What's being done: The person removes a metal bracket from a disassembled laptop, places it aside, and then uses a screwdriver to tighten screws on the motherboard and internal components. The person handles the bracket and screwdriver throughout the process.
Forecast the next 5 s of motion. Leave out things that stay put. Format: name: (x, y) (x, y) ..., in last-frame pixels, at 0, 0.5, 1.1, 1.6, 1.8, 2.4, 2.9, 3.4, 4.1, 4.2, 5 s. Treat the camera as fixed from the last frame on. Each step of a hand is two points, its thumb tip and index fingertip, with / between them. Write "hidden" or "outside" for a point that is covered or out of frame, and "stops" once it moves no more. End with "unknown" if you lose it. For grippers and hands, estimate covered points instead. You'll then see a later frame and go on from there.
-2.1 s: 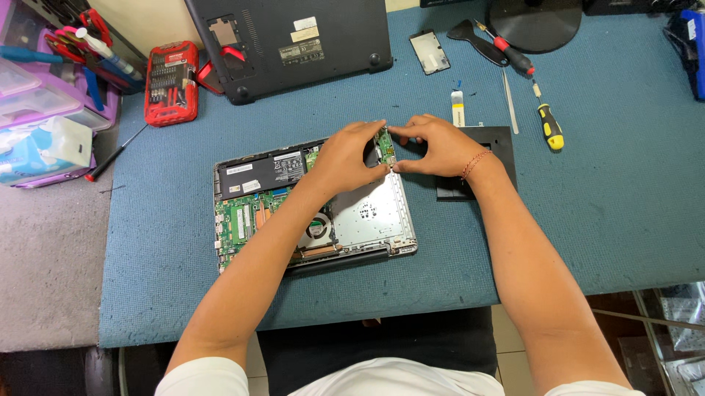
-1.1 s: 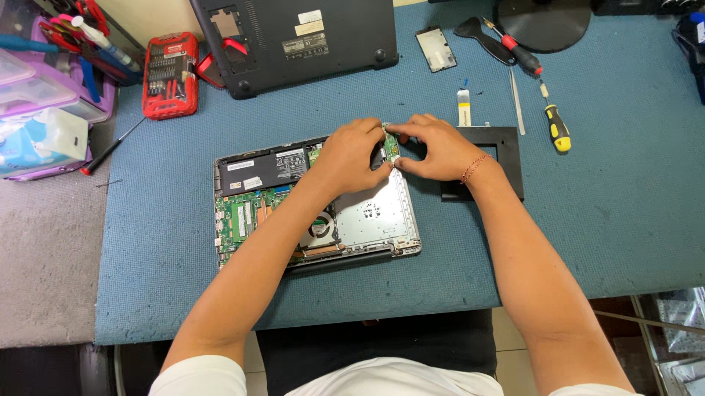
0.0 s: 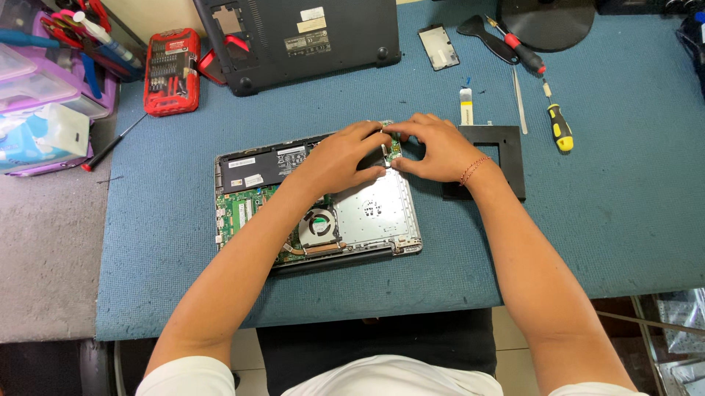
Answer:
yellow and black screwdriver: (557, 121) (557, 121) (557, 121) (557, 121) (557, 121) (557, 121) (556, 109) (372, 142) (555, 61) (571, 60) (483, 86)
metal drive caddy bracket: (490, 161) (490, 161) (490, 161) (490, 161) (490, 161) (490, 161) (490, 161) (490, 161) (486, 163) (495, 164) (379, 114)
left hand: (384, 171)/(388, 142) (381, 172)/(384, 145) (383, 174)/(385, 150) (381, 177)/(387, 149) (380, 176)/(388, 150) (379, 177)/(391, 148) (378, 174)/(389, 136) (344, 156)/(341, 122) (467, 218)/(483, 132) (467, 210)/(494, 129) (332, 128)/(404, 108)
right hand: (395, 164)/(386, 129) (404, 161)/(392, 135) (398, 166)/(397, 146) (398, 165)/(391, 130) (397, 167)/(391, 132) (421, 132)/(421, 108) (555, 114)/(557, 110) (380, 146)/(369, 133) (554, 52)/(541, 74) (572, 52)/(553, 72) (461, 87)/(468, 88)

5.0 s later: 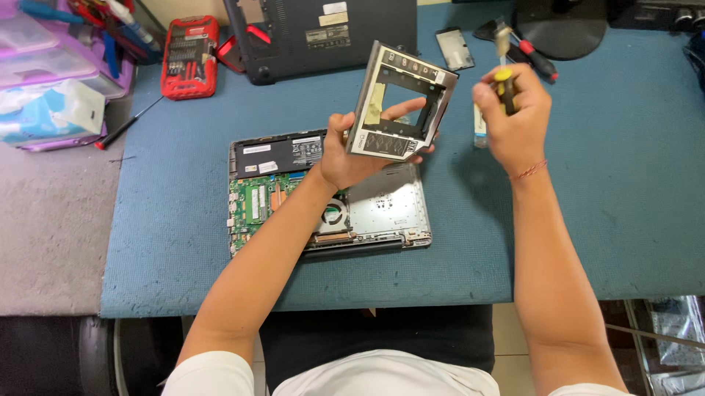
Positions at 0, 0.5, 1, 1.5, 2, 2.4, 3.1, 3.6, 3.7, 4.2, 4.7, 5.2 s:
yellow and black screwdriver: (504, 84) (454, 109) (515, 83) (518, 87) (527, 85) (542, 79) (535, 81) (542, 76) (556, 71) (543, 84) (385, 154) (371, 162)
metal drive caddy bracket: (402, 105) (378, 103) (430, 89) (432, 90) (437, 92) (447, 87) (439, 90) (448, 91) (470, 89) (490, 110) (476, 106) (476, 106)
left hand: (356, 116)/(423, 102) (329, 116)/(394, 99) (385, 98)/(402, 86) (400, 99)/(406, 102) (409, 99)/(403, 103) (408, 102)/(401, 92) (395, 84)/(394, 89) (390, 92)/(393, 92) (381, 102)/(386, 98) (359, 143)/(348, 125) (330, 149)/(315, 129) (331, 160)/(317, 139)
right hand: (480, 86)/(487, 87) (410, 122)/(444, 124) (460, 93)/(495, 100) (462, 93)/(497, 107) (468, 94)/(500, 106) (480, 87)/(512, 99) (473, 88)/(504, 103) (484, 86)/(514, 95) (506, 82)/(531, 91) (516, 111)/(534, 113) (388, 158)/(381, 148) (382, 166)/(373, 154)

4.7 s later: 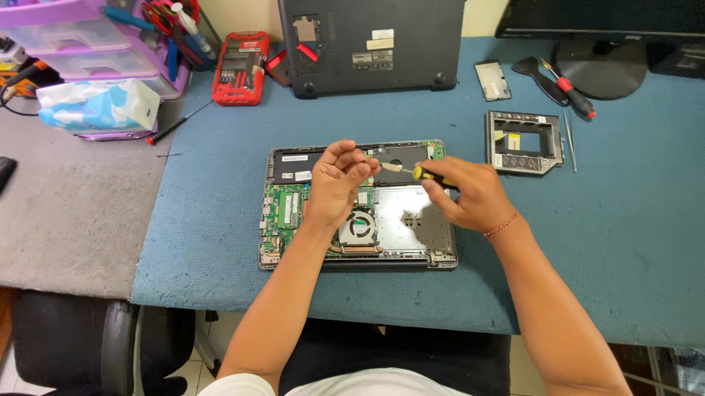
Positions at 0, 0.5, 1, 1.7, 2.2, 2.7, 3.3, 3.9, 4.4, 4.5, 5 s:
yellow and black screwdriver: (427, 175) (419, 182) (422, 181) (497, 131) (496, 125) (465, 137) (463, 143) (482, 132) (464, 142) (462, 143) (478, 133)
left hand: (368, 165)/(354, 144) (367, 175)/(355, 154) (370, 176)/(357, 158) (408, 189)/(407, 159) (434, 200)/(437, 161) (434, 195)/(434, 160) (434, 184)/(431, 157) (434, 183)/(442, 169) (436, 184)/(437, 169) (435, 183)/(436, 169) (432, 184)/(440, 165)
right hand: (425, 179)/(418, 168) (419, 186)/(411, 173) (424, 184)/(416, 172) (495, 141)/(504, 125) (496, 122)/(493, 120) (450, 144)/(457, 139) (447, 152)/(456, 143) (472, 132)/(476, 131) (448, 152)/(457, 142) (446, 153)/(456, 141) (466, 137)/(470, 130)

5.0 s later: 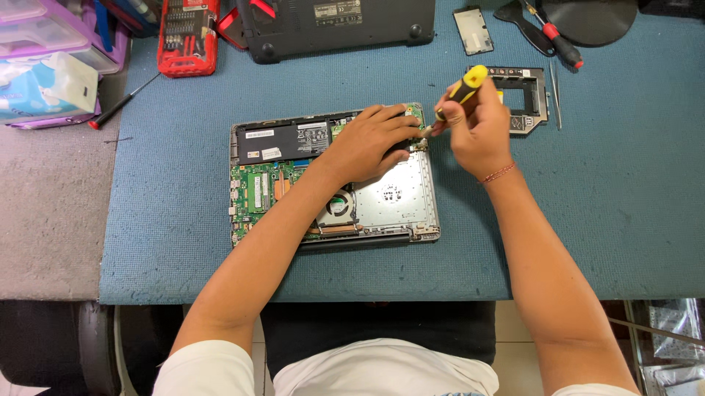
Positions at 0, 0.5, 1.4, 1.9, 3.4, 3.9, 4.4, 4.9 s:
yellow and black screwdriver: (458, 97) (520, 71) (447, 96) (581, 59) (556, 73) (512, 79) (536, 75) (543, 76)
left hand: (411, 155)/(419, 134) (431, 112)/(432, 109) (377, 102)/(377, 104) (309, 101)/(311, 99) (489, 118)/(481, 105) (484, 96)/(480, 93) (483, 96)/(482, 95) (475, 104)/(478, 110)
right hand: (445, 103)/(449, 93) (535, 64)/(522, 59) (455, 94)/(452, 85) (608, 50)/(587, 54) (514, 96)/(539, 83) (489, 103)/(502, 94) (508, 97)/(524, 92) (513, 96)/(528, 90)

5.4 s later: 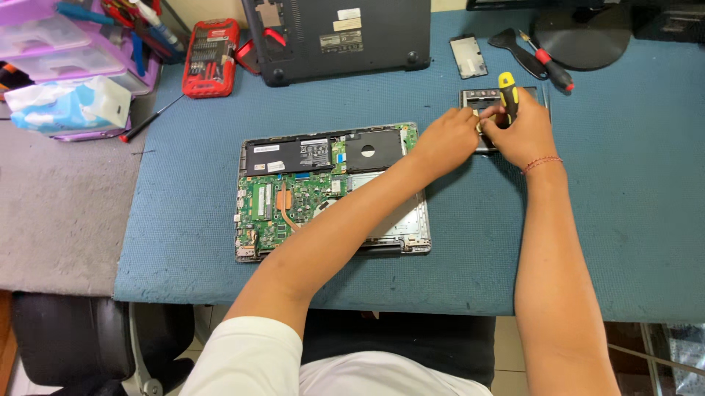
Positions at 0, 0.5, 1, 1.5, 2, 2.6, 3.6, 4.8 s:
yellow and black screwdriver: (509, 99) (491, 122) (446, 137) (399, 170) (406, 169) (408, 173) (393, 107) hidden
metal drive caddy bracket: (498, 119) (494, 129) (504, 132) stops
left hand: (471, 132)/(471, 136) (432, 142)/(449, 112) (323, 130)/(329, 121) (328, 136)/(329, 131) (328, 136)/(331, 130) (327, 136)/(330, 130) (326, 138)/(329, 131) (370, 106)/(392, 99)
right hand: (482, 123)/(496, 117) (486, 138)/(495, 136) (422, 146)/(428, 132) (406, 166)/(405, 165) (409, 165)/(407, 165) (418, 168)/(411, 169) (388, 110)/(390, 108) (394, 152)/(385, 153)

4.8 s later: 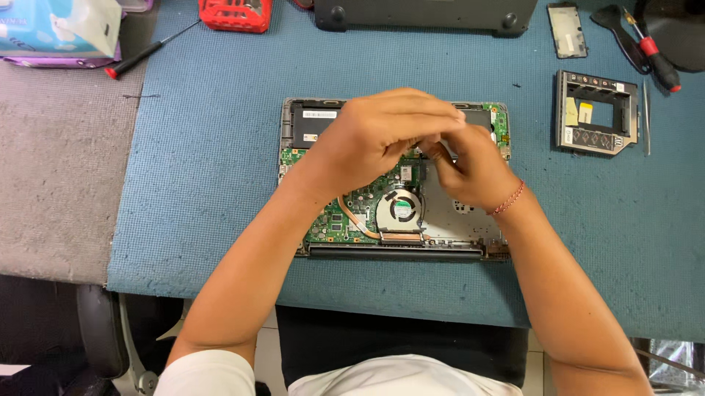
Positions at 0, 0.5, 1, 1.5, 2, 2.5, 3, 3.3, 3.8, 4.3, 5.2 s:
yellow and black screwdriver: hidden (430, 119) (432, 123) (424, 130) (489, 97) (514, 84) (499, 92) (499, 92) (491, 103) (473, 121) (496, 100)
left hand: (421, 121)/(457, 127) (447, 134)/(451, 98) (443, 151)/(451, 64) (419, 105)/(447, 76) (382, 120)/(383, 107) (334, 101)/(331, 107) (333, 100)/(329, 106) (333, 101)/(330, 104) (334, 104)/(332, 107) (333, 103)/(332, 110) (312, 86)/(315, 90)
right hand: (441, 151)/(428, 153) (420, 135)/(418, 124) (411, 145)/(444, 129) (406, 145)/(424, 132) (469, 104)/(473, 91) (509, 83)/(512, 78) (493, 91)/(497, 78) (492, 90)/(497, 79) (493, 96)/(495, 83) (465, 121)/(474, 107) (493, 97)/(497, 88)

